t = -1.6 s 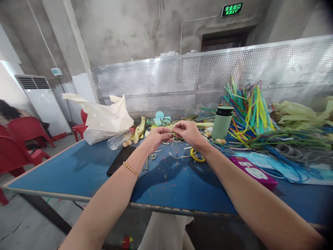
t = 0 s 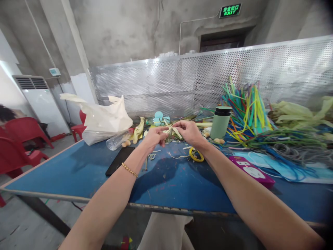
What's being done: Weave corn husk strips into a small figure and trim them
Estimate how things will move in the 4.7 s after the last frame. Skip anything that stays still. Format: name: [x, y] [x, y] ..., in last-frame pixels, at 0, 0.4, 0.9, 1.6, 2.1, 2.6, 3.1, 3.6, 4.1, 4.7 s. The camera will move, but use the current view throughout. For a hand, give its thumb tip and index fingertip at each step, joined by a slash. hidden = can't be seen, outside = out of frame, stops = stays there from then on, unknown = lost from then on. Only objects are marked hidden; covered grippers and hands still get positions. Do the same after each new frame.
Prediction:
pale woven corn husk figure: [170, 131] [169, 131] [168, 132] [169, 131] [169, 132] [169, 132] [171, 138] [168, 136] [169, 137] [168, 133]
left hand: [171, 135]/[171, 130] [172, 133]/[170, 134] [172, 135]/[169, 133] [172, 135]/[171, 135] [173, 136]/[172, 134] [171, 133]/[169, 136] [176, 141]/[171, 144] [171, 139]/[171, 139] [173, 140]/[172, 140] [171, 136]/[170, 133]
right hand: [174, 128]/[172, 128] [172, 130]/[170, 129] [168, 133]/[168, 131] [168, 129]/[172, 132] [167, 129]/[171, 132] [168, 132]/[171, 135] [172, 132]/[169, 132] [173, 128]/[175, 132] [169, 133]/[171, 137] [171, 133]/[171, 137]

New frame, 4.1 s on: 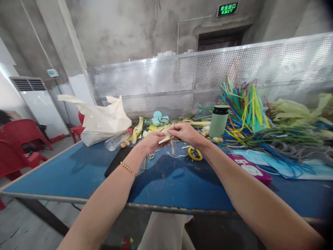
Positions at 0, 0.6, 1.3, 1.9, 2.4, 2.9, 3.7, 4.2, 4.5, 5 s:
left hand: [172, 139]/[170, 140] [169, 135]/[168, 133] [173, 135]/[171, 132] [172, 132]/[168, 134] [172, 135]/[168, 136] [174, 135]/[172, 139] [173, 136]/[172, 138] [174, 137]/[174, 136] [170, 136]/[169, 133] [167, 138]/[165, 139]
right hand: [168, 133]/[169, 136] [169, 133]/[170, 136] [169, 131]/[172, 134] [169, 132]/[170, 135] [171, 131]/[170, 134] [170, 129]/[171, 132] [170, 127]/[174, 130] [170, 126]/[173, 128] [177, 120]/[177, 122] [167, 134]/[166, 137]

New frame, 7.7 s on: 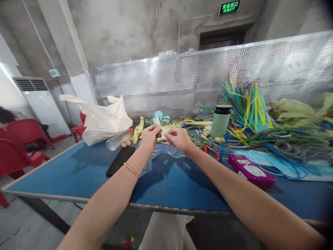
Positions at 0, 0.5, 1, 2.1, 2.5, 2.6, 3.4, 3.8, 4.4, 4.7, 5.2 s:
pale woven corn husk figure: [163, 135] [163, 134] [169, 130] [167, 132] stops
left hand: [164, 126]/[161, 128] [165, 128]/[163, 131] [171, 131]/[170, 132] [166, 131]/[163, 131] [164, 130]/[161, 130] [164, 130]/[161, 130] [165, 130]/[161, 130] [165, 130]/[161, 130] [165, 130]/[163, 129] [166, 132]/[162, 131] [168, 134]/[166, 132]
right hand: [165, 137]/[166, 139] [164, 132]/[162, 131] [171, 128]/[172, 130] [169, 125]/[171, 131] [169, 130]/[170, 132] [170, 130]/[169, 130] [172, 131]/[167, 129] [167, 132]/[166, 130] [167, 132]/[164, 133] [167, 131]/[164, 134] [168, 129]/[166, 132]

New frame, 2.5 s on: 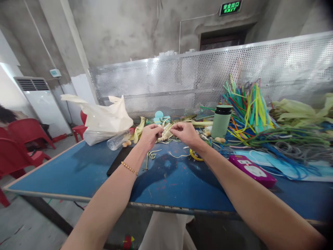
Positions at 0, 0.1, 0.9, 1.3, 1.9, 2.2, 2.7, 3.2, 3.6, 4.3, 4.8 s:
left hand: [165, 130]/[162, 130] [165, 130]/[162, 130] [166, 130]/[162, 130] [166, 130]/[162, 130] [166, 130]/[163, 129] [167, 132]/[163, 131] [169, 134]/[167, 132] [173, 134]/[169, 135] [173, 135]/[169, 135] [173, 134]/[171, 130] [174, 137]/[171, 132]

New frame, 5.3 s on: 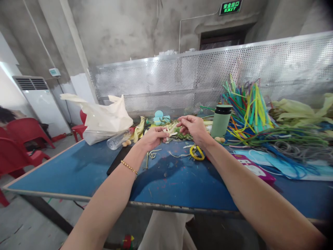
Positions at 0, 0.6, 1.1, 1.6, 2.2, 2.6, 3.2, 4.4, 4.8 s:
pale woven corn husk figure: [168, 133] [168, 134] [167, 136] [167, 136] [167, 134] [167, 134] [167, 134] [168, 141] [171, 142]
left hand: [171, 136]/[170, 132] [172, 136]/[173, 133] [174, 141]/[173, 138] [172, 141]/[171, 138] [171, 139]/[169, 138] [172, 139]/[172, 135] [171, 138]/[173, 133] [169, 147]/[170, 143] [175, 149]/[173, 143]
right hand: [178, 119]/[177, 119] [171, 130]/[168, 130] [170, 138]/[168, 139] [169, 137]/[170, 138] [168, 135]/[171, 135] [169, 132]/[168, 131] [171, 133]/[169, 132] [168, 140]/[167, 143] [167, 135]/[167, 138]

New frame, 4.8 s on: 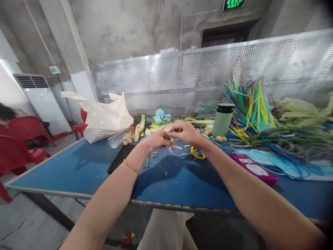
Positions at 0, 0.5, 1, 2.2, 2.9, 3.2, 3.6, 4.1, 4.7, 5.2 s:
pale woven corn husk figure: [172, 141] [173, 139] [173, 137] [169, 130] [166, 131] stops
left hand: [176, 148]/[174, 141] [177, 139]/[175, 139] [177, 137]/[174, 140] [170, 126]/[167, 129] [169, 123]/[167, 130] [169, 124]/[166, 131] [170, 124]/[166, 132] stops
right hand: [168, 134]/[168, 136] [169, 132]/[169, 134] [171, 130]/[172, 130] [170, 127]/[174, 134] [167, 135]/[168, 137] [166, 133]/[167, 136] [168, 133]/[171, 134] [171, 135]/[170, 132] [167, 132]/[168, 134] [167, 132]/[171, 134]

